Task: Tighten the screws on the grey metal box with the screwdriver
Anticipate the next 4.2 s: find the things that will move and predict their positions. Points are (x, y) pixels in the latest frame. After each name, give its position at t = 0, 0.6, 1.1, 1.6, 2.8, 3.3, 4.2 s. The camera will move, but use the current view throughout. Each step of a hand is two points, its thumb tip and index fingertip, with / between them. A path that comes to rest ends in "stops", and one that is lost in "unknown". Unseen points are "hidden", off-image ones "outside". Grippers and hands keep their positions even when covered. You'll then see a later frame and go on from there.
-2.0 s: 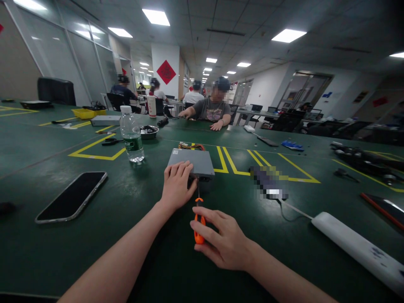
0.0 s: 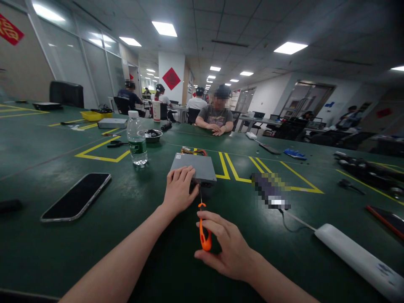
orange and black screwdriver: (203, 216) (201, 217) (209, 216) (222, 214) (215, 215) stops
right hand: (201, 251)/(201, 226) (199, 250)/(198, 230) (208, 246)/(207, 228) (223, 238)/(222, 224) (215, 250)/(209, 228) (217, 248)/(213, 226) (216, 247)/(211, 228)

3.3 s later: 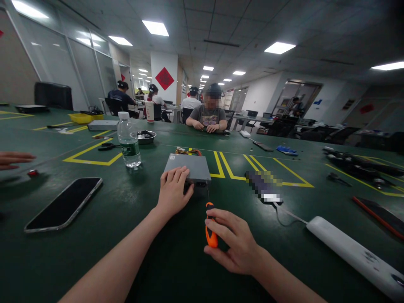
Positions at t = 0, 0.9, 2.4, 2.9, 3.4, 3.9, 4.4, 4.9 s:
orange and black screwdriver: (210, 215) (209, 215) (211, 215) (210, 216) (210, 217) (202, 215) (197, 217) (195, 214)
right hand: (210, 248)/(206, 226) (210, 247)/(204, 228) (208, 248)/(209, 228) (210, 247)/(209, 229) (209, 249)/(210, 231) (203, 247)/(202, 230) (198, 254)/(191, 230) (198, 250)/(192, 227)

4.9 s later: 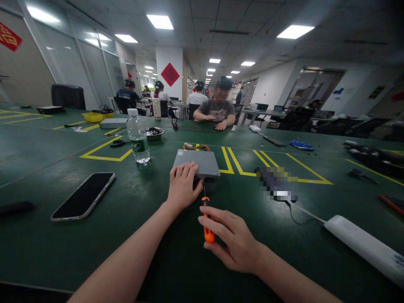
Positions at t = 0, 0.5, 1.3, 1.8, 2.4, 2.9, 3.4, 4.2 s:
right hand: (210, 245)/(203, 222) (210, 241)/(210, 225) (210, 244)/(206, 223) (211, 242)/(209, 222) (208, 215)/(207, 209) (212, 218)/(209, 208) (209, 218)/(210, 201) (216, 222)/(215, 211)

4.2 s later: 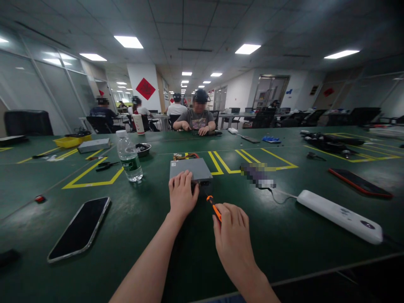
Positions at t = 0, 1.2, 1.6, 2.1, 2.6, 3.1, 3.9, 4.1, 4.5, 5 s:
orange and black screwdriver: (213, 205) (225, 204) (225, 204) (225, 203) (224, 206) (227, 204) (227, 200) (227, 200) (222, 201) (223, 200)
right hand: (218, 215)/(215, 207) (231, 216)/(230, 208) (230, 217)/(228, 207) (229, 215)/(229, 207) (225, 217)/(226, 208) (230, 215)/(229, 207) (228, 208)/(228, 202) (228, 208)/(229, 201) (222, 207)/(228, 203) (228, 204)/(229, 204)

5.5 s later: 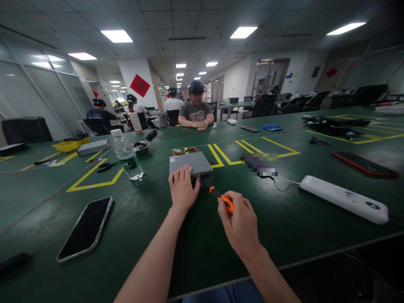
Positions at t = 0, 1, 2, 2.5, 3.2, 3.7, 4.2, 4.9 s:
orange and black screwdriver: (215, 193) (208, 195) (213, 195) stops
right hand: (222, 200)/(222, 198) (211, 211)/(205, 202) (216, 206)/(214, 199) (218, 205)/(215, 197) (215, 209)/(206, 204) (216, 206)/(213, 198) stops

